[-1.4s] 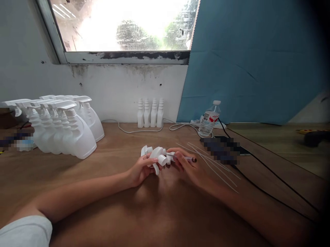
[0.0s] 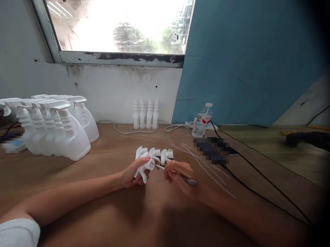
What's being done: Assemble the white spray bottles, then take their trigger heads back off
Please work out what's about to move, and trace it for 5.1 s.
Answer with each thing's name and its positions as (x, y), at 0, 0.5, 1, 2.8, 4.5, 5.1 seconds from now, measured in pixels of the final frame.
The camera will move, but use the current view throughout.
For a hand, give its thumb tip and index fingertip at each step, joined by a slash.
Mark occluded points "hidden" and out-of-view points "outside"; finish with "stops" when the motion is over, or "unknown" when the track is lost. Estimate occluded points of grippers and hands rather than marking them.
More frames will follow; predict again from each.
small screwdriver: (178, 176) (178, 168) (172, 189) (178, 158) hidden (171, 147)
white trigger head: (145, 169) (145, 173) (143, 167) (133, 147) (143, 143) (147, 143)
white trigger head: (141, 152) (141, 152) (141, 152) (141, 152) (158, 142) (159, 143)
left hand: (151, 156)/(147, 171) (151, 160)/(148, 170) (147, 153)/(143, 168) (129, 154)/(138, 143) (145, 136)/(147, 142) (119, 93)/(115, 89)
right hand: (170, 172)/(170, 180) (171, 165)/(171, 169) (161, 180)/(151, 177) (173, 160)/(169, 155) (162, 142)/(159, 142) (167, 157)/(161, 147)

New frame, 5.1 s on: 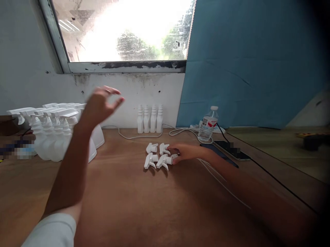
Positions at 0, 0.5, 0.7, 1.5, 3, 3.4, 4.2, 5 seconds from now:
small screwdriver: (176, 152) (176, 139) (175, 130) (204, 105) (264, 100) (229, 133) (196, 155) (203, 143)
white spray bottle body: (89, 150) (89, 150) (84, 146) (153, 131) (126, 115) (128, 116) (135, 120) (135, 120)
white trigger head: (69, 114) (71, 114) (91, 108) (195, 86) (253, 74) (204, 123) (170, 155) (130, 130)
thin white dip tube: hidden hidden hidden hidden (240, 130) (230, 162) hidden hidden
thin white dip tube: hidden hidden hidden hidden (240, 130) (230, 162) hidden (219, 182)
left hand: (125, 101)/(120, 96) (70, 113)/(63, 111) (91, 105)/(86, 100) (151, 124)/(154, 119) (125, 115)/(122, 116) unknown
right hand: (173, 163)/(167, 152) (168, 140)/(163, 140) (162, 130)/(158, 132) (181, 95)/(183, 94) (261, 84)/(240, 88) (213, 127)/(214, 131) (181, 152)/(187, 160) (190, 143)/(186, 143)

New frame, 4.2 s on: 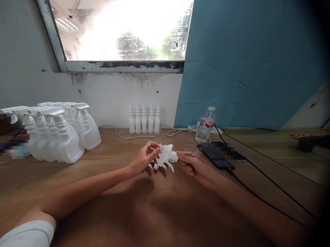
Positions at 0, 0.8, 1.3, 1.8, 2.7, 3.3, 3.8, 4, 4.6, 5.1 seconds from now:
small screwdriver: (192, 156) (199, 144) (202, 142) (207, 143) (167, 189) (171, 185) (165, 196) (164, 198) (180, 179) (186, 158)
white trigger head: (166, 155) (127, 130) hidden hidden (138, 179) (140, 185) (137, 180) (137, 180) (132, 163) (135, 153)
left hand: (160, 148)/(159, 148) (131, 122)/(132, 124) unknown
right hand: (177, 152)/(183, 160) (186, 143)/(183, 144) (195, 141)/(194, 140) (197, 134)/(198, 136) (162, 189)/(158, 188) (161, 183)/(163, 190) (159, 195)/(149, 193) (156, 196)/(143, 190) (173, 173)/(162, 167) (178, 155)/(172, 155)

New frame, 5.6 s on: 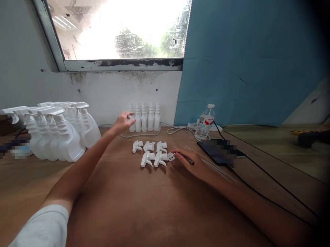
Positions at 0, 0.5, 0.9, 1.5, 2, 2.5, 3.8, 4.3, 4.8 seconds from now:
small screwdriver: (185, 158) (184, 156) (182, 148) (186, 105) (194, 104) (190, 107) (222, 80) (239, 85) (252, 88)
white spray bottle body: (70, 141) (70, 141) (65, 142) (142, 132) (145, 125) (144, 134) hidden (114, 116) (125, 117)
white trigger head: (54, 113) (54, 111) (70, 101) (171, 88) (181, 96) (175, 100) (246, 94) (266, 73) (283, 54)
thin white dip tube: hidden hidden hidden hidden hidden hidden (189, 109) (214, 116) (236, 122)
left hand: (134, 120)/(133, 116) (55, 111)/(49, 105) (65, 95)/(65, 89) (141, 114)/(141, 89) (145, 132)/(144, 119) (144, 136)/(146, 128) unknown
right hand: (177, 153)/(171, 154) (176, 153)/(171, 152) (172, 145)/(168, 149) (157, 110)/(163, 109) (171, 111)/(175, 108) (170, 111)/(174, 114) (237, 101)/(230, 92) unknown

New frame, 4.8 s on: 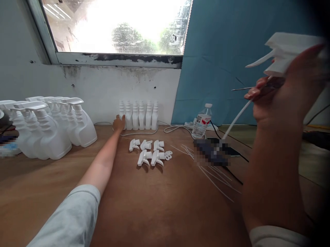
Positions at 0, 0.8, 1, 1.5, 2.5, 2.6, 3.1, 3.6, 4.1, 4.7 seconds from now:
small screwdriver: (253, 88) (177, 145) (175, 150) (192, 135) (175, 181) (176, 176) (169, 168) (166, 168) (170, 169) (168, 172)
white trigger head: (286, 54) (154, 156) (153, 165) (145, 166) (147, 172) (146, 173) (142, 169) (141, 164) (142, 167) (141, 167)
left hand: (124, 116)/(119, 116) (156, 156)/(155, 155) (153, 164)/(151, 164) (142, 160)/(147, 165) (149, 162)/(146, 168) (149, 163)/(146, 168) (144, 156)/(143, 168) (142, 154)/(142, 165) (144, 155)/(145, 164) (143, 157)/(141, 164)
right hand: (317, 43)/(275, 63) (156, 155)/(167, 160) (158, 158)/(171, 163) (184, 132)/(185, 133) (163, 174)/(172, 180) (163, 170)/(171, 176) (160, 162)/(167, 167) (160, 161)/(164, 168) (160, 163)/(167, 170) (160, 165)/(165, 170)

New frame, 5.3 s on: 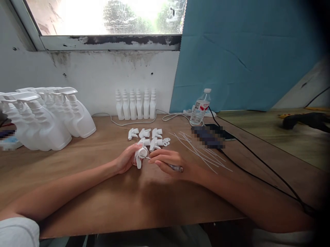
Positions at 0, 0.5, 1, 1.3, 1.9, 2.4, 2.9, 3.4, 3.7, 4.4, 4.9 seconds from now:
small screwdriver: (167, 165) (165, 165) (165, 160) (171, 160) (165, 169) (162, 169) (161, 169) (186, 138) (185, 134) (184, 135) (185, 130)
white trigger head: (141, 155) (140, 154) (139, 152) (143, 159) (140, 155) (141, 153) (141, 152) (122, 133) (122, 132) (128, 146) (128, 146)
left hand: (143, 145)/(141, 152) (142, 144)/(141, 152) (140, 143)/(141, 154) (146, 148)/(143, 153) (142, 145)/(141, 153) (141, 143)/(143, 152) (141, 141)/(147, 147) (124, 128)/(124, 133) (126, 133)/(126, 131) (88, 88)/(81, 80) (69, 90)/(67, 85)
right hand: (158, 162)/(151, 166) (156, 158)/(147, 164) (157, 153)/(147, 160) (159, 154)/(156, 165) (157, 163)/(148, 167) (154, 165)/(147, 167) (151, 165)/(145, 161) (174, 132)/(168, 136) (175, 129)/(169, 133) (174, 129)/(169, 134) (173, 123)/(168, 128)

